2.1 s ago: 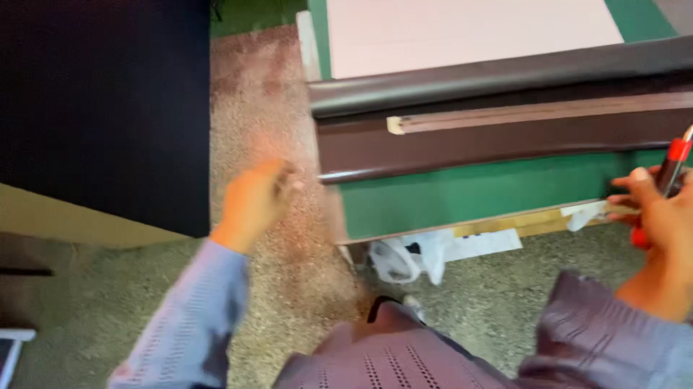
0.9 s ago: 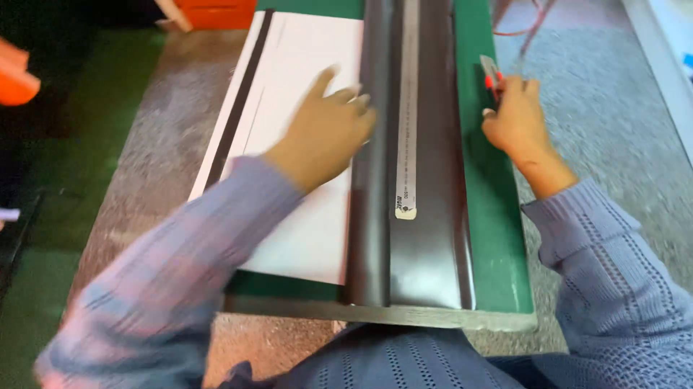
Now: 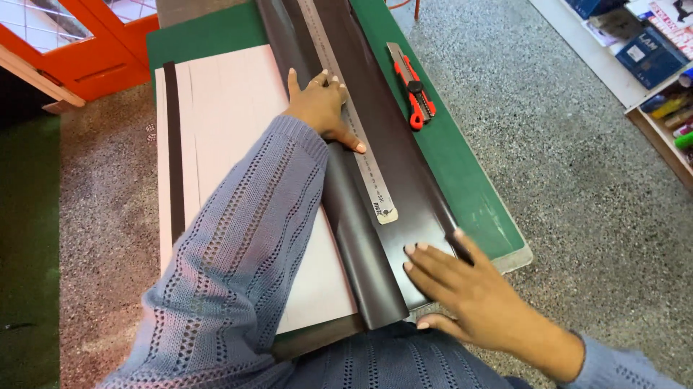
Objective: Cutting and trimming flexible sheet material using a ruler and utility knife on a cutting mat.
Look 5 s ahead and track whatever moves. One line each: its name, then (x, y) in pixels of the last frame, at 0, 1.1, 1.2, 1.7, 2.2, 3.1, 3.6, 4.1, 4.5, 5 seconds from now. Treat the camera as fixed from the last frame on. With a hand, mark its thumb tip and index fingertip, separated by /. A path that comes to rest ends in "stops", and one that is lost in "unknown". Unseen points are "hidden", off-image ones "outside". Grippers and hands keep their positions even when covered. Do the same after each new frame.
metal ruler: (344, 97) (334, 93) (334, 92) (335, 97) (347, 112) (378, 136) (385, 139) stops
left hand: (366, 154)/(342, 93) (337, 99)/(332, 87) (335, 100)/(332, 86) (336, 109)/(330, 101) (343, 92)/(345, 99) (361, 119)/(359, 88) (369, 127)/(360, 85) (370, 126)/(361, 85) stops
right hand: (415, 326)/(406, 269) (378, 193)/(359, 185) (389, 204)/(364, 196) (371, 174)/(355, 168) (396, 291)/(380, 233) (435, 298)/(440, 290) (444, 294)/(456, 289) (446, 291)/(457, 288) (445, 292)/(458, 291) (444, 291)/(459, 293)

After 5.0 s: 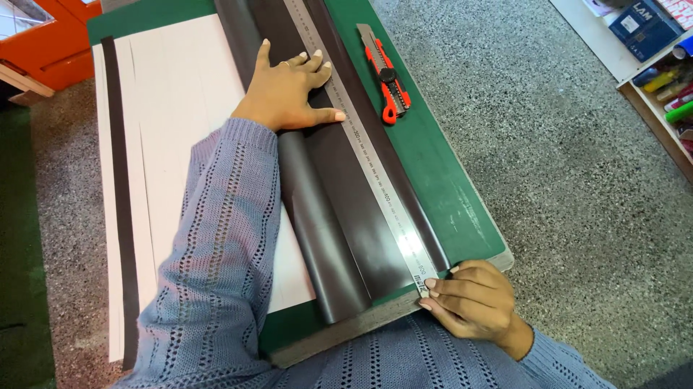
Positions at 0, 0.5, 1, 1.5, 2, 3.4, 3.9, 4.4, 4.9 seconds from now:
right hand: (417, 298)/(433, 300) (416, 298)/(431, 298) (416, 299)/(430, 298) (414, 301)/(429, 301) (416, 298)/(431, 300) (415, 298)/(429, 300) (414, 300)/(429, 302) (414, 301)/(431, 305) (443, 258)/(455, 255)

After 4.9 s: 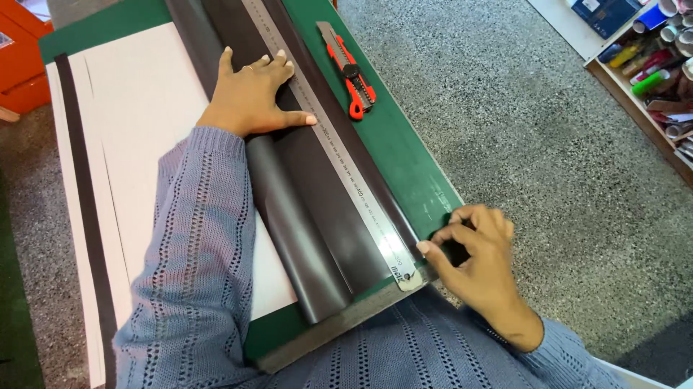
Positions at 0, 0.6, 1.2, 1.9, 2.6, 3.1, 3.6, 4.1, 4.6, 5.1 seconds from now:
red and black utility knife: (349, 70) (349, 70) (344, 72) (278, 2) (273, 3) (262, 1) (274, 15) (299, 47) (320, 78) (341, 103)
metal ruler: (321, 126) (320, 123) (325, 115) (325, 110) (321, 116) (320, 115) (322, 111) (328, 113) stops
left hand: (315, 122)/(292, 66) (315, 120)/(290, 64) (312, 102)/(275, 49) (318, 107)/(273, 34) (315, 107)/(272, 42) (311, 112)/(280, 45) (315, 110)/(279, 29) (320, 108)/(274, 35) (323, 106)/(275, 36) (324, 105)/(276, 40)
right hand: (421, 247)/(434, 243) (422, 240)/(427, 240) (338, 81)/(364, 58) (277, 21)/outside (275, 17)/outside (267, 15)/outside (280, 31)/(263, 0) (308, 68)/(289, 30) (327, 100)/(306, 58) (346, 129)/(327, 83)

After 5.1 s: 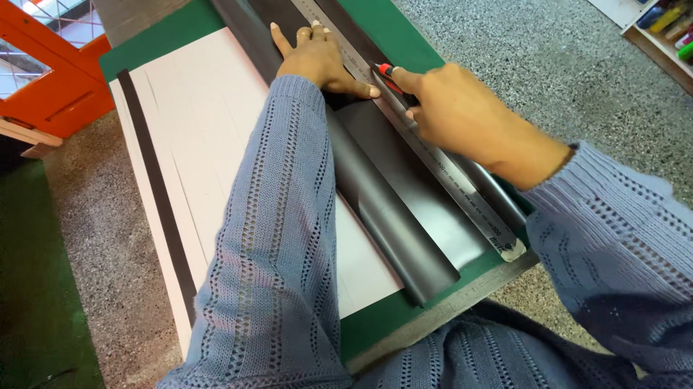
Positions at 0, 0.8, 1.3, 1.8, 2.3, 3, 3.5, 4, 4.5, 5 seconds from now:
red and black utility knife: (407, 90) (464, 162) (509, 220) (562, 296) (660, 334) (459, 115) (468, 117) stops
metal ruler: (387, 104) (387, 108) (382, 107) (379, 107) (385, 104) (383, 138) (386, 150) (393, 138) (390, 137) (378, 126)
dark brown flexible sheet: (355, 115) (355, 115) (355, 115) (355, 115) (355, 115) (353, 142) (353, 147) (351, 139) stops
left hand: (384, 95)/(326, 33) (380, 96)/(326, 49) (378, 97)/(323, 54) (377, 97)/(323, 41) (379, 97)/(331, 34) (377, 133)/(310, 64) (375, 89)/(323, 41) (348, 98)/(314, 32) (359, 86)/(313, 30) (343, 69)/(309, 36)
right hand: (413, 117)/(390, 70) (489, 196)/(461, 148) (547, 272)/(500, 211) (611, 367)/(555, 293) (643, 359)/(647, 293) (467, 156)/(453, 118) (465, 171)/(459, 122) (516, 310)/(459, 260) (509, 303)/(449, 252) (480, 268)/(441, 224)

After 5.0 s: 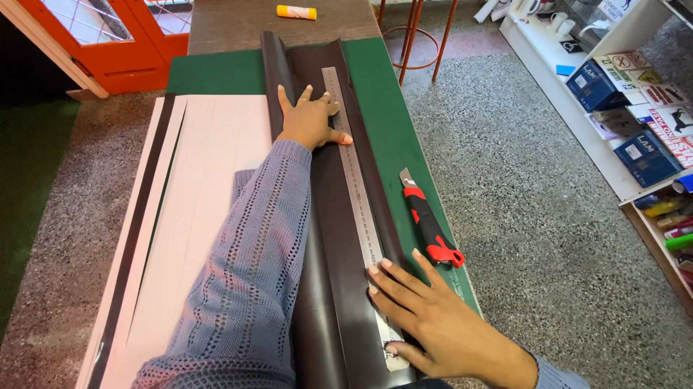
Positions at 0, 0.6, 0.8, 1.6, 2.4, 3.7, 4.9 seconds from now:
red and black utility knife: (429, 221) (429, 221) (429, 221) (429, 221) (429, 221) (429, 221) (437, 205)
metal ruler: (357, 197) (357, 194) (356, 188) (350, 162) stops
narrow dark strip: hidden hidden hidden hidden hidden (401, 150) (358, 231)
right hand: (386, 350)/(368, 297) (388, 355)/(371, 311) (383, 355)/(367, 296) (375, 315)/(363, 264) (374, 241)/(371, 215) (403, 136)/(410, 140) (432, 212)/(441, 207)

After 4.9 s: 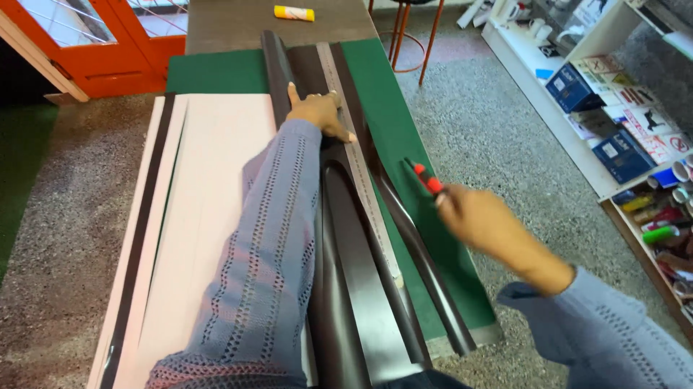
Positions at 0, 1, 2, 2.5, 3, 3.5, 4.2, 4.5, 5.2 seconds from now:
red and black utility knife: (442, 194) (344, 59) (343, 60) (348, 75) (354, 96) (376, 108) (394, 134) stops
narrow dark strip: (366, 221) (366, 221) (366, 221) (366, 221) (366, 221) (366, 221) (366, 221) (368, 231) (613, 234)
left hand: (353, 141)/(336, 105) (359, 160)/(341, 100) (359, 161)/(342, 107) (359, 161)/(345, 102) (361, 162)/(345, 98) (360, 161)/(340, 101) (331, 169)/(325, 163) (333, 181)/(326, 160) (582, 256)/(553, 252)
right hand: (437, 202)/(443, 198) (343, 60)/(341, 50) (346, 63)/(342, 56) (349, 77)/(346, 69) (356, 104)/(347, 93) (380, 123)/(379, 114) (368, 186)/(374, 162) (355, 219)/(364, 215) outside/(673, 235)

